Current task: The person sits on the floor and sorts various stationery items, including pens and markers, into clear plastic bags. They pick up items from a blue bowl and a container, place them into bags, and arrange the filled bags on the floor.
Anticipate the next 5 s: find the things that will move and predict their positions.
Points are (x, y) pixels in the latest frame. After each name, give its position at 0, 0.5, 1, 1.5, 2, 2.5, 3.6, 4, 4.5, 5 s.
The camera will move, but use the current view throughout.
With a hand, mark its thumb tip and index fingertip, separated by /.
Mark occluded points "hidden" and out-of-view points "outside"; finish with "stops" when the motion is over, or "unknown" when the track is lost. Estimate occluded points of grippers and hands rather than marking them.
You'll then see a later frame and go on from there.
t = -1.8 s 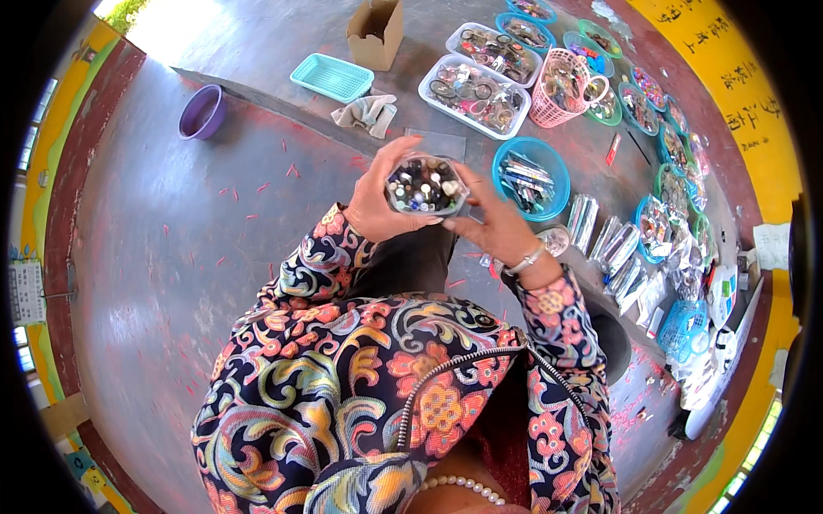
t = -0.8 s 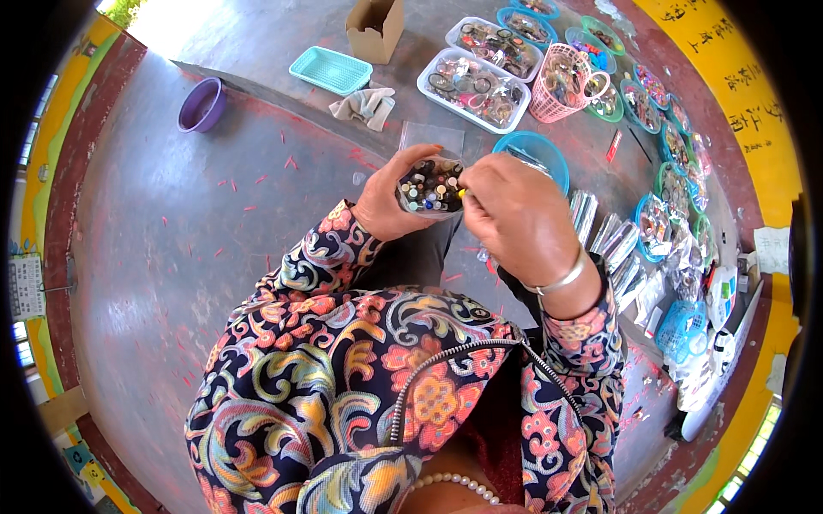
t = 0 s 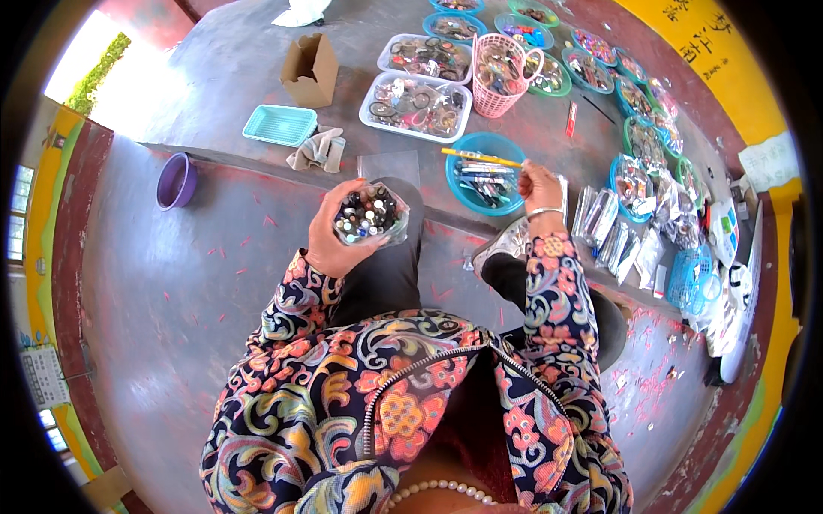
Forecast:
yellow pen: (482, 158) (476, 189) (473, 190) (469, 192) (463, 195) stops
white pen: hidden hidden hidden (392, 196) (485, 150) (492, 178) hidden hidden hidden hidden
cream pen: hidden hidden hidden hidden hidden hidden hidden (408, 199) (485, 157) (495, 182)
left hand: (380, 237)/(357, 181) (384, 243)/(361, 185) (393, 247)/(371, 186) (389, 244)/(373, 188) (388, 245)/(370, 187) (386, 244)/(367, 186) (392, 244)/(377, 187) (389, 242)/(372, 187) stops
right hand: (528, 163)/(523, 170) (500, 177)/(496, 178) (399, 216)/(386, 210) (417, 190)/(405, 170) (545, 139)/(541, 138) (526, 184)/(524, 189) (397, 228)/(388, 219) (461, 165)/(464, 152) (538, 145)/(533, 146) (530, 187)/(526, 189)

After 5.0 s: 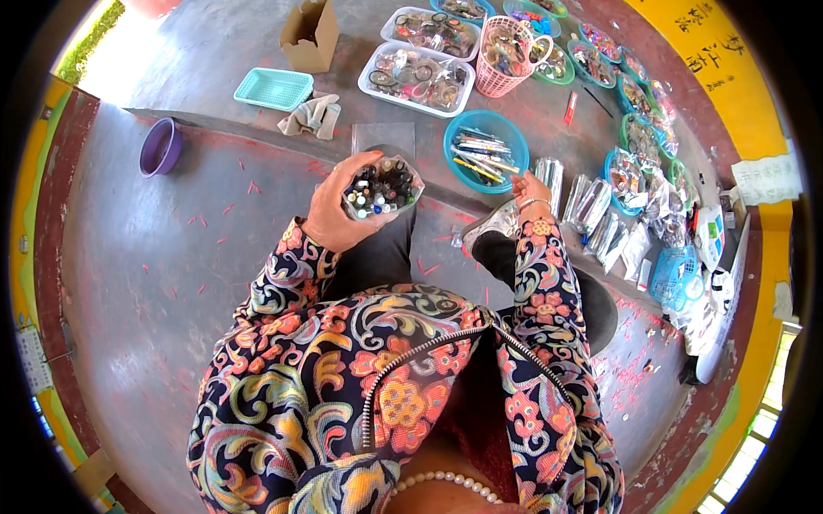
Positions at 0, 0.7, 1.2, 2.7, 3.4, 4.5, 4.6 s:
green pen: hidden hidden (402, 190) (494, 161) hidden hidden hidden
right hand: (526, 171)/(521, 172) (458, 154)/(455, 145) (416, 199)/(420, 182) (524, 169)/(519, 168) (469, 142)/(466, 137) (566, 123)/(552, 116) (570, 124)/(556, 119)

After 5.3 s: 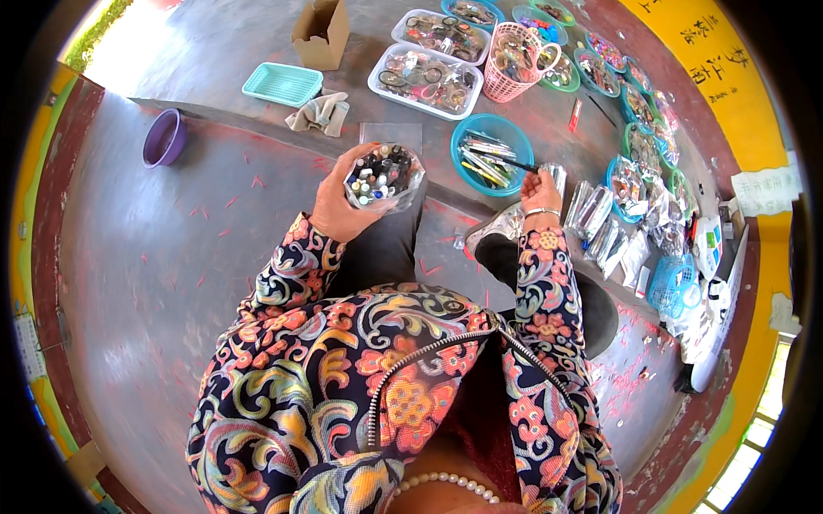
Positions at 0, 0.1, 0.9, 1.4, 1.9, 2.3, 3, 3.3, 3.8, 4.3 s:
clear plastic bag of pens: (383, 177) (380, 177) (382, 178) (380, 181) (382, 178) (382, 180) (382, 183) (383, 181) (384, 177) (361, 196)
yellow pen: (480, 172) (480, 172) (480, 172) (487, 151) (480, 153) (471, 157) (481, 147) (477, 142) hidden hidden
right hand: (538, 166)/(535, 170) (534, 171)/(530, 174) (486, 178)/(482, 173) (481, 177)/(474, 161) (485, 172)/(487, 158) (477, 187)/(473, 169) (482, 163)/(485, 165) (479, 164)/(479, 159) (478, 165)/(473, 163) (436, 156)/(430, 140)

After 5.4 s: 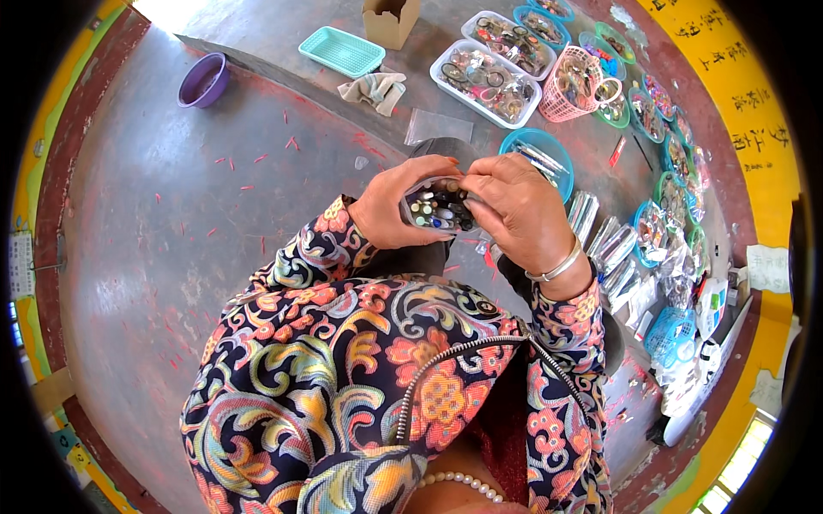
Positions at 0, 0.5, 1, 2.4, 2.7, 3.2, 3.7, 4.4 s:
clear plastic bag of pens: (437, 206) (439, 203) (441, 198) (438, 196) (446, 196) (441, 182) stops
gray and black marker: (462, 194) (470, 191) (602, 199) (544, 181) hidden hidden hidden hidden
black pen: hidden hidden hidden hidden hidden (484, 188) (480, 197) (543, 152)
left hand: (440, 234)/(450, 158) (443, 233)/(457, 159) (440, 223)/(456, 165) (432, 219)/(444, 163) (437, 222)/(449, 160) (444, 213)/(444, 144) (441, 220)/(449, 153) (433, 214)/(442, 153)
right hand: (478, 207)/(473, 184) (481, 198)/(482, 179) (657, 186)/(649, 163) (568, 192)/(564, 195) (565, 192)/(565, 189) (486, 202)/(492, 178) (484, 202)/(490, 185) (595, 177)/(592, 165)

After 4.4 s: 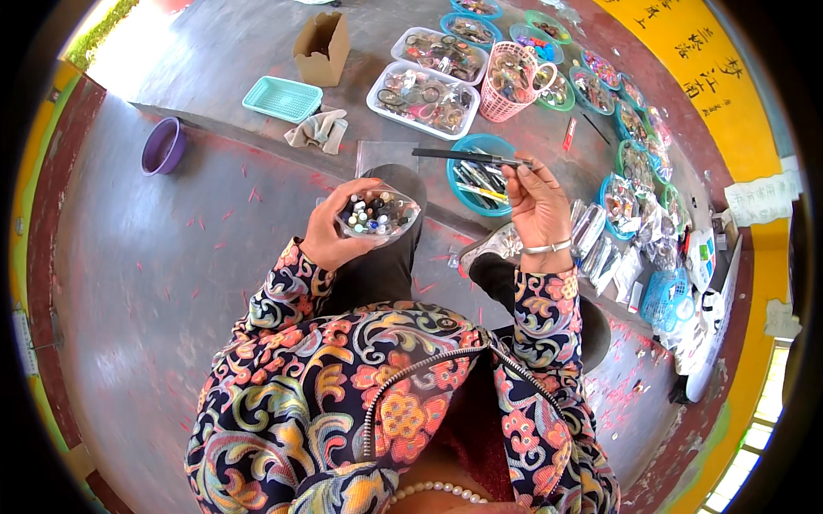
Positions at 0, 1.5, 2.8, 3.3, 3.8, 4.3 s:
black pen: (471, 157) (492, 184) hidden hidden hidden hidden
clear pen with yellow grip: hidden hidden (387, 206) (495, 169) (493, 176) (500, 183)
right hand: (528, 167)/(523, 156) (517, 194)/(516, 194) (405, 200)/(397, 190) (560, 152)/(543, 144) (540, 167)/(532, 170) (530, 193)/(525, 197)

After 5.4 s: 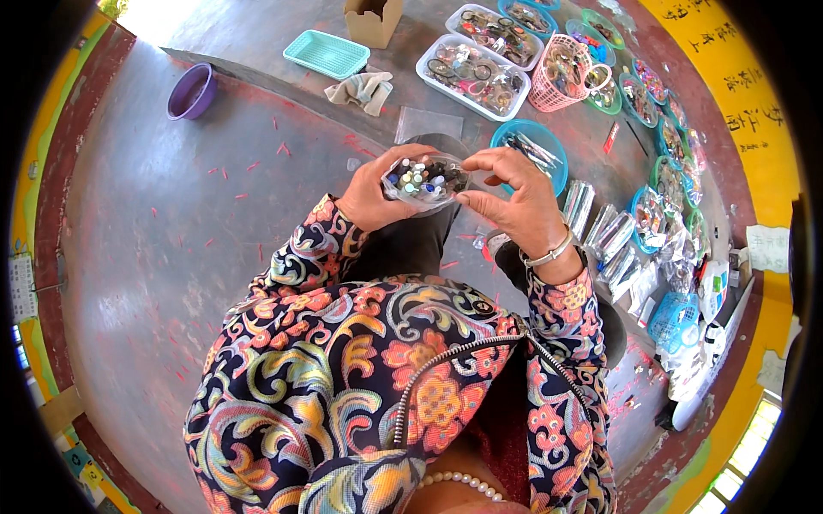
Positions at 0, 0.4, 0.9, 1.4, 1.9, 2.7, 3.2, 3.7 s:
black and white pen: hidden hidden hidden hidden hidden hidden (457, 184) (535, 155)
left hand: (421, 204)/(429, 150) (426, 212)/(422, 138) (427, 206)/(423, 139) (424, 207)/(426, 155) (417, 220)/(425, 180) (433, 212)/(433, 140) (412, 202)/(424, 155) (411, 204)/(424, 157)
right hand: (467, 196)/(471, 169) (459, 186)/(458, 175) (466, 187)/(464, 174) (463, 189)/(469, 162) (452, 201)/(454, 182) (438, 193)/(445, 178) (458, 197)/(460, 179) (578, 163)/(578, 150)

